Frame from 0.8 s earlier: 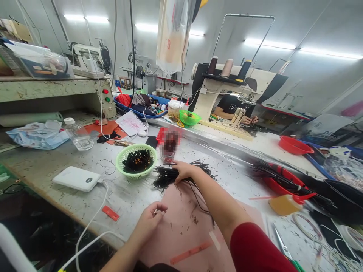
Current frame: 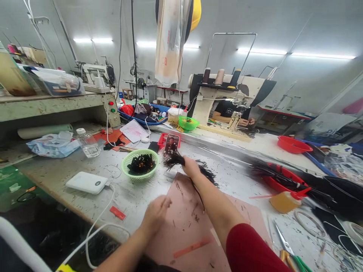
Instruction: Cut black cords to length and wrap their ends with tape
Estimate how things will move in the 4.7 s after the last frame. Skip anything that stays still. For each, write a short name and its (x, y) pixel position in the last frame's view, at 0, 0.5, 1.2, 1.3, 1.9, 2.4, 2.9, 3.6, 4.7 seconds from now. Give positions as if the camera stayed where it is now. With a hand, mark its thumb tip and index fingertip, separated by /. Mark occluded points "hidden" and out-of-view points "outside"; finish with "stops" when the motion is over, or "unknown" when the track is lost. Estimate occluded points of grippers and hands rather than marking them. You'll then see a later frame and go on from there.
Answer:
bundle of short black cords: (190, 168) (268, 178) (240, 227) (241, 233) (192, 154) (197, 217) (199, 216) (204, 215) (202, 214)
thin white string: hidden hidden hidden hidden hidden hidden (282, 249) (261, 240) (273, 246)
left hand: (169, 195)/(172, 205) (207, 114)/(205, 110) (278, 232)/(270, 215) (279, 229)/(273, 214) (218, 154)/(224, 147) (228, 227)/(231, 229) (228, 231)/(246, 239) (235, 235)/(255, 241) (238, 242)/(249, 239)
right hand: (184, 164)/(181, 159) (281, 157)/(277, 158) (239, 217)/(249, 181) (241, 228)/(250, 186) (300, 232)/(292, 223) (323, 234)/(322, 230) (289, 245)/(280, 244) (264, 239)/(255, 233) (284, 242)/(275, 245)

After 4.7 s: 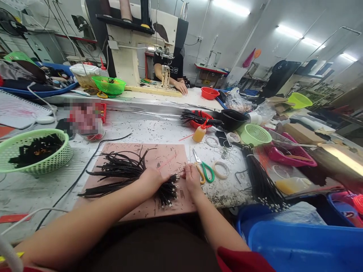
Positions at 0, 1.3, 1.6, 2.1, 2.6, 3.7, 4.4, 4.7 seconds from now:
thin white string: (181, 172) (182, 173) (184, 174) (182, 185) (184, 199) (171, 209) (175, 208) (186, 212)
right hand: (186, 165)/(184, 170) (185, 167)/(182, 172) (188, 168)/(184, 172) (188, 179)/(182, 182) (190, 195)/(185, 201) (172, 210)/(170, 214) (178, 209)/(175, 214) (189, 210)/(185, 215)

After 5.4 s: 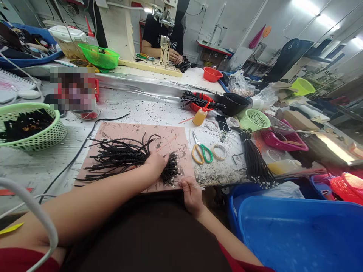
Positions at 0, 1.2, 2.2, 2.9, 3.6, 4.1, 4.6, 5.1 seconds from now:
bundle of short black cords: (132, 159) (132, 160) (130, 159) (127, 160) (154, 133) (182, 125) (214, 115) (215, 125)
tied bundle of long black cords: (255, 159) (255, 159) (255, 159) (255, 159) (255, 159) (252, 155) (286, 153) (224, 153)
thin white string: (183, 183) (182, 182) (197, 178) (197, 166) hidden hidden hidden hidden
left hand: (161, 162)/(170, 155) (161, 164)/(169, 155) (160, 162)/(169, 153) (158, 160)/(168, 153) (164, 133)/(179, 133) unknown
right hand: (185, 183)/(180, 186) (184, 185)/(180, 187) (194, 175)/(188, 177) (198, 167)/(193, 165) (239, 142)/(240, 137) (245, 136)/(251, 135) (294, 111)/(300, 101) (243, 127)/(240, 111)

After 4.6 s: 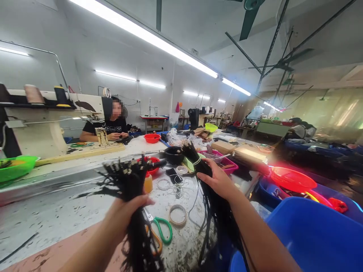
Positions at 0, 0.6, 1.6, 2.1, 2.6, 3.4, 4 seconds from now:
bundle of short black cords: (133, 212) (133, 228) hidden outside outside outside outside
tied bundle of long black cords: (218, 208) (157, 258) outside outside outside outside outside
left hand: (145, 197)/(148, 197) (154, 213)/(156, 195) unknown
right hand: (198, 173)/(199, 161) (163, 211)/(154, 198) outside outside (199, 178)/(200, 183) outside outside/(132, 264)

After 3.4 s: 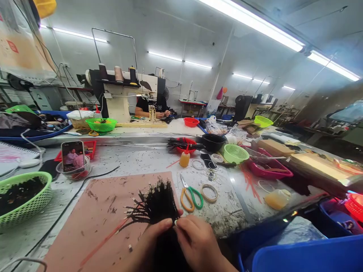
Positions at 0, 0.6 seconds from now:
tied bundle of long black cords: (170, 242) (177, 247)
left hand: (171, 222)/(174, 218) (166, 214)/(172, 215)
right hand: (180, 226)/(176, 234) (184, 217)/(182, 197)

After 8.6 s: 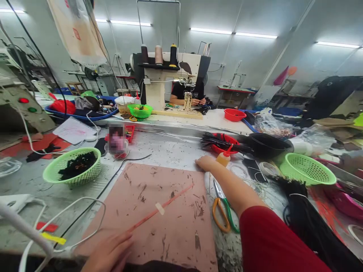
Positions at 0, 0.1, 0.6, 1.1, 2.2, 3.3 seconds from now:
thin orange strip: (197, 162) (195, 163) (161, 168) (170, 204) (150, 222) (156, 196)
small piece of beige tape: (160, 208) (160, 208) (160, 208) (160, 208) hidden (174, 198)
left hand: (128, 257)/(135, 242) (129, 253)/(136, 243) (97, 252)/(101, 232) (139, 269)/(147, 238) (154, 267)/(160, 226) (152, 240)/(154, 205)
right hand: (201, 165)/(198, 165) (202, 167)/(199, 168) (187, 145)/(190, 138) (191, 190)/(192, 183) (163, 208)/(161, 209) (177, 199)/(177, 198)

